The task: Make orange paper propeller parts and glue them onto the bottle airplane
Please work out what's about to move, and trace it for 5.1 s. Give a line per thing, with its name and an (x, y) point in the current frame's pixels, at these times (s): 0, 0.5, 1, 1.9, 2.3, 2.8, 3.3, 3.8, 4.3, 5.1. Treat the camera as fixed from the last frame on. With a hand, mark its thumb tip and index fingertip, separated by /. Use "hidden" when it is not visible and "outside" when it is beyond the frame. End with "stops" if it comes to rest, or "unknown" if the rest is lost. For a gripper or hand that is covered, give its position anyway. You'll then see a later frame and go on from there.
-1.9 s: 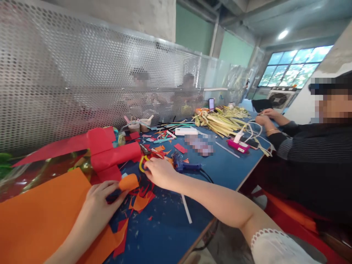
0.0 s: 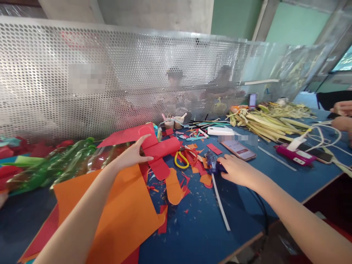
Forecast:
blue hot glue gun: (215, 164) (220, 156) (216, 148) (220, 149) (223, 148) (226, 145) (226, 146) (229, 147) stops
small orange paper scrap: hidden hidden (197, 149) (199, 146) (189, 141) (190, 132) (191, 134) (191, 134) hidden hidden
left hand: (154, 157)/(150, 136) (153, 147)/(146, 129) unknown
right hand: (225, 172)/(219, 166) (219, 164)/(217, 156) (205, 155)/(207, 155) (209, 152)/(206, 158) (213, 148)/(210, 155) (219, 142)/(215, 149) (220, 143)/(214, 149) (222, 143)/(216, 149) stops

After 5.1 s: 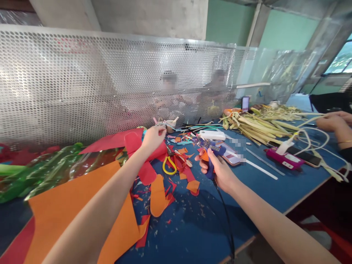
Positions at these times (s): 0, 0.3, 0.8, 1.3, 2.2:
blue hot glue gun: (213, 152) (209, 157) (176, 162) (155, 148) (152, 152)
left hand: (167, 132)/(166, 131) (128, 144)/(125, 144) (133, 152)/(131, 144) (136, 155)/(135, 142) (138, 150)/(137, 146)
right hand: (206, 149)/(201, 155) (198, 155)/(195, 163) (166, 169)/(174, 178) (148, 155)/(153, 164) (145, 158)/(151, 166)

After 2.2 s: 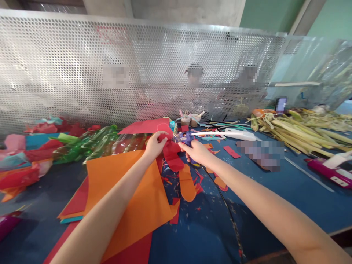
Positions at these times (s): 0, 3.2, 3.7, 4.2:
blue hot glue gun: (185, 139) (196, 134) (203, 128) (219, 122)
right hand: (178, 144)/(183, 153) (187, 136)/(190, 145) (192, 126)/(193, 137) (208, 120)/(203, 132)

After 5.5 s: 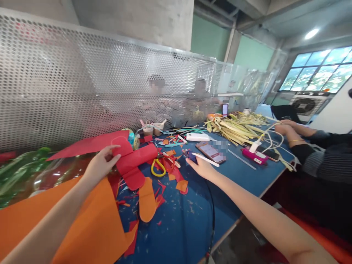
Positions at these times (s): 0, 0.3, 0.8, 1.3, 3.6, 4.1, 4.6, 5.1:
blue hot glue gun: (191, 158) (189, 160) (187, 160) (181, 169) stops
right hand: (187, 160)/(186, 159) (185, 163)/(187, 162) (188, 166)/(188, 162) (188, 166)/(186, 159) (159, 181)/(167, 187) (166, 164)/(172, 168) (180, 159)/(180, 162) (173, 174)/(175, 173)

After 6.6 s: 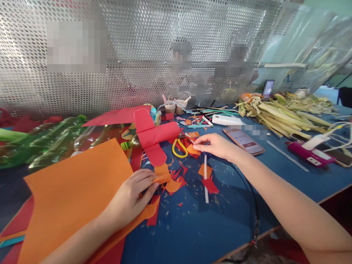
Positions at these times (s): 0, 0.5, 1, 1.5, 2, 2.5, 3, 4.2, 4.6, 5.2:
oval orange paper propeller blade: (163, 176) (165, 177) (163, 178) (167, 184) (167, 186) (169, 193) (168, 193) (169, 200) stops
large orange paper sheet: (77, 194) (77, 194) (77, 194) (77, 194) (77, 194) (74, 227) (77, 202) (101, 139) (115, 144) (136, 151)
left hand: (155, 183)/(159, 186) (159, 186)/(165, 182) (158, 183)/(160, 182) (166, 192)/(165, 196) (133, 179)/(142, 175) (104, 182)/(128, 172) (51, 150)/(70, 155) (69, 142)/(69, 139) unknown
right hand: (193, 147)/(192, 150) (197, 157)/(198, 160) (179, 182)/(179, 181) (175, 188)/(174, 190) (177, 188)/(172, 192) (180, 190)/(170, 194) (178, 191)/(170, 193) (175, 175)/(168, 160) (176, 185)/(164, 157) (175, 183)/(165, 174)

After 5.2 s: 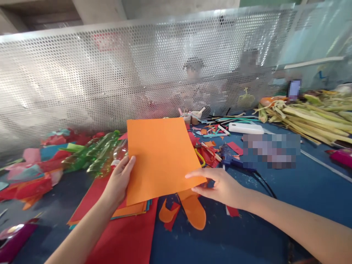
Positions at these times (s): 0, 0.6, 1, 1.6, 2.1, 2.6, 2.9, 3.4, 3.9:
large orange paper sheet: (161, 158) (159, 156) (168, 155) (166, 146) (169, 150) (173, 147) (168, 147) (171, 140) (174, 140)
left hand: (138, 157)/(140, 156) (135, 156)/(140, 152) (153, 169)/(149, 151) (158, 176)/(163, 165) (147, 197)/(157, 155) (166, 180)/(168, 174) (159, 176)/(161, 173) (156, 172)/(155, 169) (157, 168)/(141, 148)
right hand: (195, 188)/(185, 179) (193, 178)/(195, 174) (197, 166)/(199, 164) (203, 156)/(207, 157) (203, 156)/(212, 158) (205, 156)/(213, 159) (202, 158)/(212, 159) (202, 158)/(215, 160) (201, 158)/(203, 151)

